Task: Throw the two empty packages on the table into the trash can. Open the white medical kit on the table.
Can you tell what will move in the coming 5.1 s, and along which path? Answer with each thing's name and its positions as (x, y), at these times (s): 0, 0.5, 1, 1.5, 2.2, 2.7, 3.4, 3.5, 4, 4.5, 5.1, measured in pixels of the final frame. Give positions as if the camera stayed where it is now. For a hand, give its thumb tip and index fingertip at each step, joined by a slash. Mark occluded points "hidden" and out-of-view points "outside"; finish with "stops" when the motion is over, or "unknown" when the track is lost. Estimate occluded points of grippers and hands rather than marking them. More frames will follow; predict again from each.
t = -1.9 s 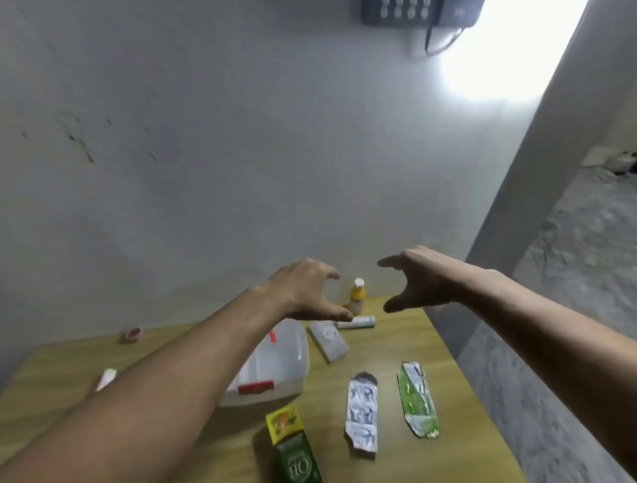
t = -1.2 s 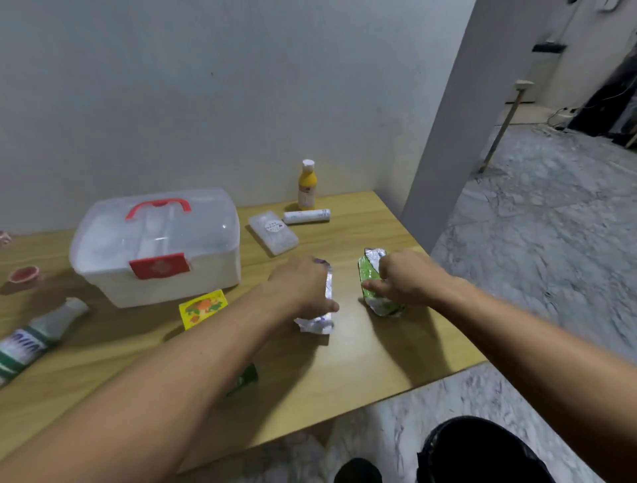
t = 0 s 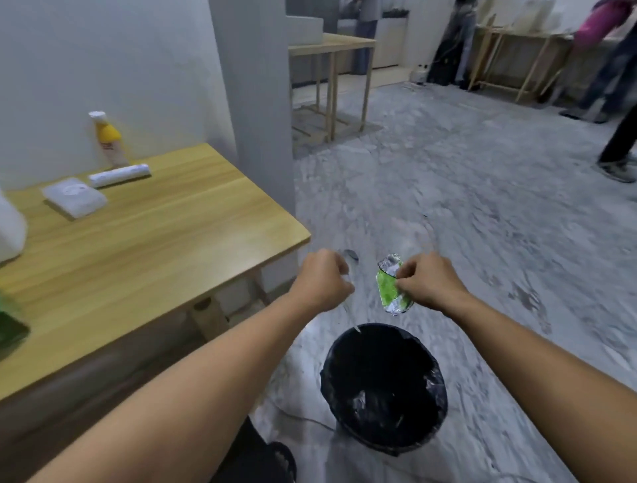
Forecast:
silver blister pack: (345, 267) (350, 380) (368, 413) hidden hidden hidden hidden hidden hidden hidden hidden
green and silver foil package: (392, 285) (394, 362) (344, 407) hidden hidden hidden hidden hidden hidden hidden hidden
left hand: (349, 284)/(351, 274) (372, 350)/(365, 333) (336, 268)/(323, 252) (38, 216)/(30, 193) outside outside outside outside outside outside outside
right hand: (404, 286)/(399, 287) (402, 342)/(401, 338) (350, 256)/(352, 247) (93, 197)/(101, 183) outside outside outside outside outside outside outside

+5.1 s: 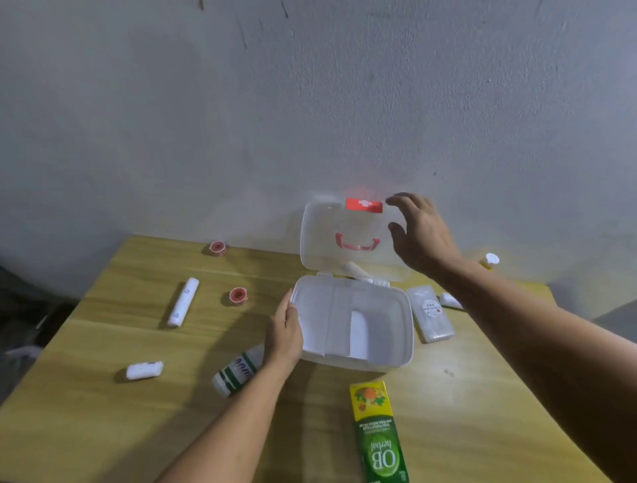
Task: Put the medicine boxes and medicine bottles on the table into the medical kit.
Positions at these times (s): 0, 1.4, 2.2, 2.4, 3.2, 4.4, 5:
green and yellow OB Herbal box: (378, 436) (403, 326) (367, 322) stops
flat clear plastic packet: (430, 314) (430, 314) (430, 314) (430, 314) (425, 312) (371, 316) (360, 312)
left hand: (291, 303)/(291, 288) (290, 307)/(289, 290) (298, 307)/(289, 286) (298, 307)/(291, 286) (312, 306)/(299, 281) stops
right hand: (394, 227)/(390, 203) (424, 333)/(410, 306) (383, 328)/(380, 312) (375, 329)/(375, 310) (442, 299)/(439, 296) (407, 324)/(388, 301) (364, 324)/(366, 304)

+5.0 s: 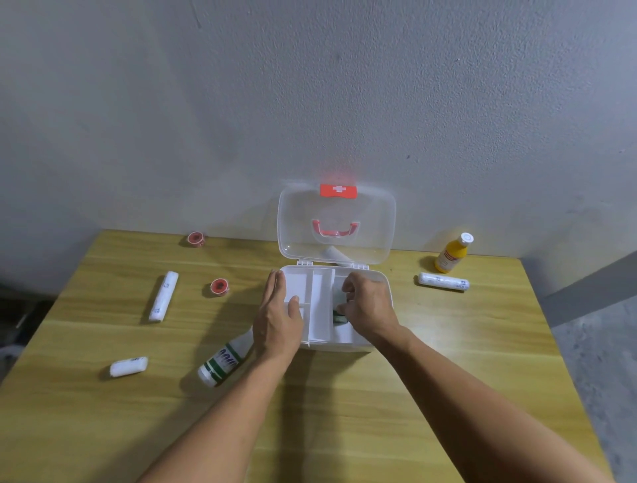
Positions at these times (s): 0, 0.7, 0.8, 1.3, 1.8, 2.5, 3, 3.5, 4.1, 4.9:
yellow bottle with white cap: (454, 253) (454, 253) (454, 253) (452, 253) (453, 257) (348, 321) (341, 324) stops
white bottle with green label: (227, 359) (227, 359) (227, 359) (227, 359) (227, 359) (227, 359) (227, 359) (227, 359) (234, 336) (352, 280)
left hand: (292, 296)/(278, 270) (303, 301)/(278, 270) (303, 306)/(278, 270) (316, 307)/(287, 270) (317, 309)/(287, 271) (311, 303)/(286, 270) (300, 308)/(286, 271) (266, 313)/(260, 286) (231, 363)/(226, 336) (341, 296)/(344, 261)
right hand: (344, 309)/(346, 289) (382, 302)/(380, 293) (387, 299)/(386, 291) (461, 256)/(462, 246) (469, 251)/(462, 235) (355, 314)/(347, 296) (343, 323)/(340, 293) (367, 322)/(372, 285) (378, 320)/(382, 280) (370, 273)/(378, 258)

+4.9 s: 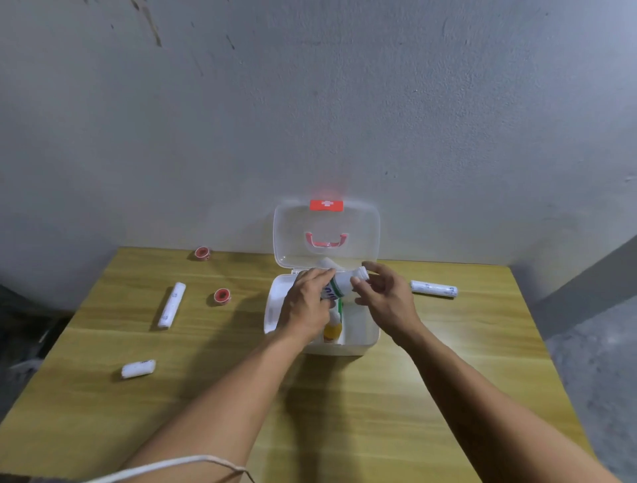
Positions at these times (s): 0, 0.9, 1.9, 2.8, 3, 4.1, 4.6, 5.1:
white bottle with green label: (339, 285) (354, 325) (351, 319) stops
long white bandage roll: (434, 289) (434, 289) (422, 286) hidden hidden (405, 294) (374, 305) (361, 327)
white bandage roll: (331, 265) (331, 265) (331, 265) (333, 265) (338, 266) (389, 274) (362, 300) (350, 320)
left hand: (330, 300)/(332, 268) (282, 310)/(269, 284) (293, 302)/(276, 274) (289, 303)/(272, 277) stops
right hand: (353, 277)/(362, 264) (359, 322)/(352, 302) (415, 283)/(416, 274) (357, 279)/(348, 268) (355, 284)/(343, 274) (385, 275)/(380, 253) (351, 307)/(369, 274) (342, 326)/(357, 303)

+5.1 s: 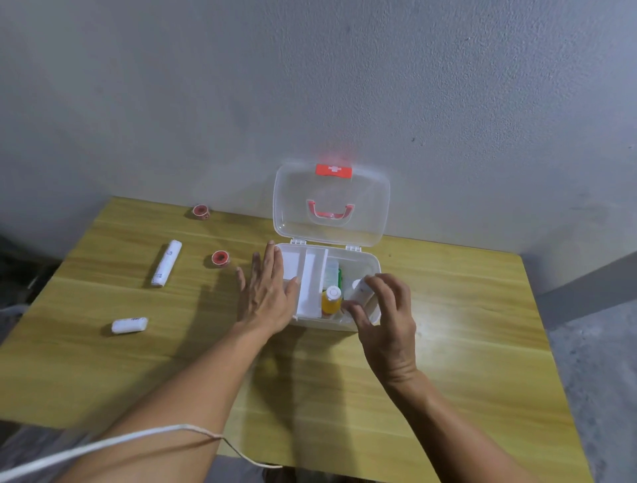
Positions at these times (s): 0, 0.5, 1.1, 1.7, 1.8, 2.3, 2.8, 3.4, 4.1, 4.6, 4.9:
small red tape roll: (220, 259) (220, 259) (220, 259) (220, 259) (220, 259) (220, 259) (220, 259) (222, 254) (227, 243) (231, 233) (274, 277)
small red tape roll: (200, 211) (200, 211) (200, 211) (200, 211) (200, 211) (200, 211) (200, 211) (200, 211) (217, 216) (243, 237) (283, 288)
left hand: (294, 275)/(275, 245) (294, 275)/(274, 245) (294, 274)/(275, 244) (271, 276)/(252, 248) (274, 275)/(256, 247) (291, 273)/(274, 241) (293, 273)/(278, 249) (224, 262)/(223, 259) (222, 223)/(217, 218) (254, 255)/(251, 240) (285, 311)/(292, 291)
right hand: (348, 301)/(368, 279) (350, 311)/(360, 291) (354, 271)/(363, 255) (326, 274)/(343, 260) (325, 273)/(342, 261) (320, 277)/(331, 260) (321, 289)/(331, 266) (321, 289)/(327, 267) (322, 285)/(326, 271) (325, 276)/(333, 275) (326, 277)/(335, 275)

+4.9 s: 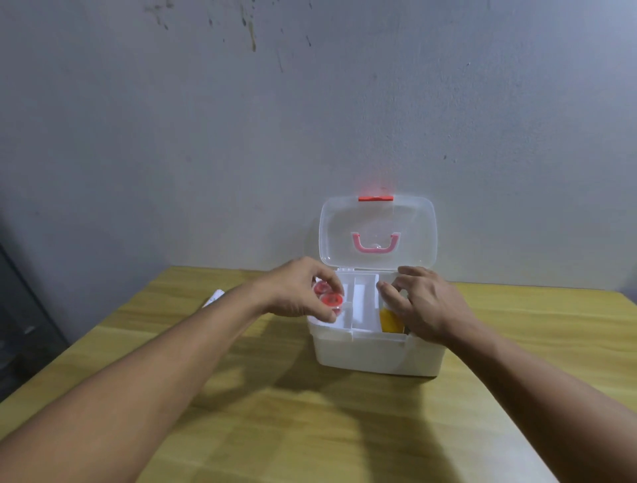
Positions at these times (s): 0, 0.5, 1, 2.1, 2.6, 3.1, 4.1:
small red tape roll: (322, 289) (323, 307) (324, 307) (324, 307) (324, 307) (324, 307) hidden
small red tape roll: (332, 301) (339, 320) stops
short white bandage roll: (156, 367) (156, 367) (156, 367) (198, 328) (227, 309) (330, 267) hidden
long white bandage roll: (213, 299) (213, 299) (213, 299) (213, 299) (229, 297) (335, 248) (364, 301)
left hand: (337, 318)/(344, 297) (332, 299)/(338, 287) (347, 307)/(335, 272) (200, 328)/(202, 324) (230, 308)/(229, 307) (336, 272)/(332, 257) (361, 284)/(356, 266)
right hand: (381, 282)/(390, 296) (382, 281)/(393, 301) (382, 281)/(393, 299) (380, 283)/(389, 296) (382, 283)/(391, 293) (383, 282)/(391, 292) (398, 262)/(395, 264)

